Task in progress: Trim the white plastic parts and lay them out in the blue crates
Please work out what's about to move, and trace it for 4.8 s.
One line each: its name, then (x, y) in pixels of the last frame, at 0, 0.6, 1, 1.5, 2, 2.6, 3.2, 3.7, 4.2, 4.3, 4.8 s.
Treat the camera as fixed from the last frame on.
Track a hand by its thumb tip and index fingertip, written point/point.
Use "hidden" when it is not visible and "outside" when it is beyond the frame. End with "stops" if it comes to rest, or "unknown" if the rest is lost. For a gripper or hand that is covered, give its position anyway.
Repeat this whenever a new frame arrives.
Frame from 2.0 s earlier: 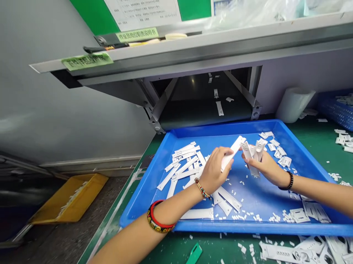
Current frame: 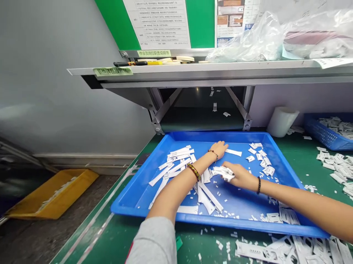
bunch of white plastic parts: (223, 173) (244, 151) (248, 141) (235, 160) (224, 189) (249, 147) (245, 164) (252, 177) (262, 195) (261, 175) (254, 170)
small white plastic clip: (226, 114) (226, 114) (244, 127) hidden hidden hidden hidden hidden hidden hidden hidden
few stacked white plastic strips: hidden hidden hidden hidden (210, 174) (217, 168) (215, 167) (217, 173) stops
left hand: (224, 151)/(228, 151) (231, 129)/(232, 128) (242, 128)/(247, 125) (215, 179)/(214, 173) (203, 170)/(212, 166) (209, 167)/(213, 166) (211, 167)/(212, 166) (212, 171)/(212, 172) stops
right hand: (224, 177)/(222, 174) (236, 153)/(242, 151) (239, 144)/(244, 142) (226, 162)/(228, 157) (222, 188)/(215, 185) (246, 150)/(246, 152) (252, 166)/(248, 164) unknown

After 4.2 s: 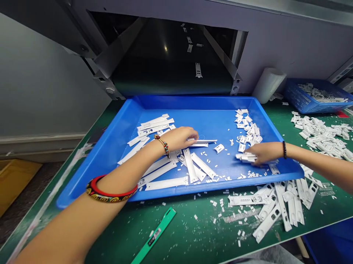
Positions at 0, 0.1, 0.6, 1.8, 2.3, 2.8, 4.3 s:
bunch of white plastic parts: (247, 157) (246, 140) (240, 136) (225, 127) (218, 137) (220, 134) (216, 139)
left hand: (195, 140)/(196, 143) (196, 140)/(196, 143) (198, 138)/(197, 142) (193, 149)/(194, 147) (213, 150)/(212, 141) (199, 163)/(196, 156) (210, 143)/(206, 141)
right hand: (254, 160)/(250, 158) (254, 153)/(250, 152) (242, 147)/(239, 144) (228, 138)/(227, 133) (210, 149)/(209, 140) (215, 145)/(217, 138) (209, 150)/(211, 137)

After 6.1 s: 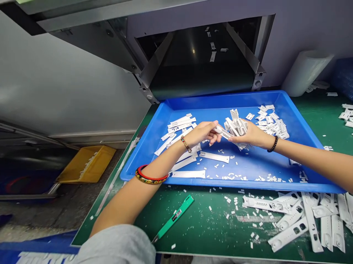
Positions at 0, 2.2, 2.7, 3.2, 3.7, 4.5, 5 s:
bunch of white plastic parts: (236, 128) outside (233, 235) (222, 227) (202, 240) (215, 225) (214, 258)
left hand: (222, 120)/(220, 132) outside (260, 247)/(229, 198) (233, 225)/(225, 199) (218, 226)/(217, 216) (225, 222)/(222, 207) (223, 243)/(221, 225)
right hand: (227, 140)/(229, 128) outside/(276, 235) (227, 236)/(224, 213) (229, 229)/(231, 197) (262, 236)/(250, 212) (273, 227)/(264, 219) outside/(217, 229)

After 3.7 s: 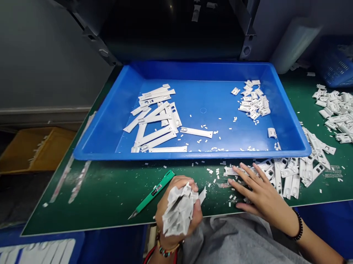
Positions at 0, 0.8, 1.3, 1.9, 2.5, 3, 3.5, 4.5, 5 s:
bunch of white plastic parts: (180, 209) (195, 195) (192, 222) (132, 248) (159, 222) (165, 231) (182, 217) (165, 220) (163, 226)
green utility knife: (153, 193) (153, 193) (153, 193) (161, 197) (191, 203) (191, 181) (192, 188) (196, 209) (194, 212)
left hand: (197, 195)/(195, 186) (205, 191)/(201, 178) (202, 209)/(200, 194) (149, 222)/(142, 222) (168, 210)/(159, 206) (180, 216)/(174, 207) (189, 217)/(188, 203) (173, 214)/(167, 203) (172, 217)/(167, 205)
right hand: (238, 198)/(228, 181) (248, 190)/(241, 184) outside/(195, 198) (174, 203)/(168, 193) (191, 210)/(194, 204) (186, 203)/(185, 203) (193, 207)/(184, 211) (215, 211)/(192, 208) (214, 214)/(192, 213)

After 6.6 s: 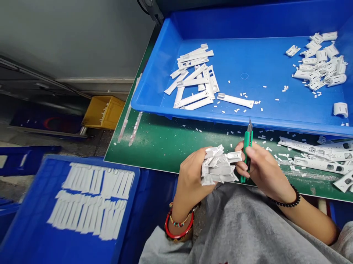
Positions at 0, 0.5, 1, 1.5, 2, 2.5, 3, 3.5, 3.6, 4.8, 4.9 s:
bunch of white plastic parts: (219, 166) (217, 165) (218, 166) (218, 166) (206, 178) (214, 186) (211, 192) (215, 193) (215, 194) (221, 197) (219, 197)
green utility knife: (248, 147) (250, 160) (244, 160) (249, 158) (266, 150) (251, 163) (258, 162) (247, 167) (247, 167) (248, 170) (249, 169)
long white plastic strip: (233, 156) (228, 155) (229, 156) (230, 156) (231, 142) (234, 130) stops
left hand: (219, 168)/(217, 156) (217, 168)/(214, 155) (217, 170)/(215, 156) (218, 169)/(216, 156) (220, 168)/(216, 158) (227, 172)/(225, 160) (226, 168)/(222, 164) (223, 166)/(219, 164) (222, 167)/(219, 165) (225, 175)/(222, 168) (225, 172)/(222, 168)
right hand: (247, 145)/(239, 152) (250, 164)/(243, 169) (233, 161)/(248, 171) (234, 162)/(238, 161) (256, 154)/(255, 136) (233, 165)/(231, 163) (254, 169)/(242, 160) (248, 175)/(235, 160) (248, 174)/(236, 158) (235, 172)/(251, 183) (235, 171)/(250, 182)

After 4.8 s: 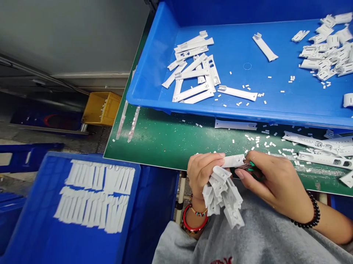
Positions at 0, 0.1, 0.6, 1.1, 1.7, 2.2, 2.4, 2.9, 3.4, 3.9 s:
bunch of white plastic parts: (223, 194) (221, 194) (226, 193) (201, 204) (207, 175) (211, 176) (214, 178) (213, 180) (211, 183) (199, 186)
green utility knife: (252, 166) (252, 166) (251, 169) (279, 153) (257, 165) (245, 166) (243, 168) (241, 170) (252, 168) (258, 150)
long white plastic strip: (232, 161) (231, 161) (232, 160) (234, 152) (236, 138) stops
left hand: (227, 172)/(224, 165) (227, 169)/(224, 164) (223, 170)/(223, 163) (224, 176)/(217, 166) (222, 153)/(219, 152) (224, 156)/(220, 154) (226, 158)/(219, 155) (223, 160)/(216, 158) (222, 159)/(215, 160) (216, 160)/(208, 163)
right hand: (238, 169)/(254, 180) (238, 168)/(254, 178) (237, 168)/(249, 179) (254, 150)/(253, 149) (249, 168)/(240, 163) (244, 172)/(232, 166) (241, 173)/(232, 167) (237, 176)/(232, 169) (246, 167)/(241, 165) (250, 152)/(250, 151)

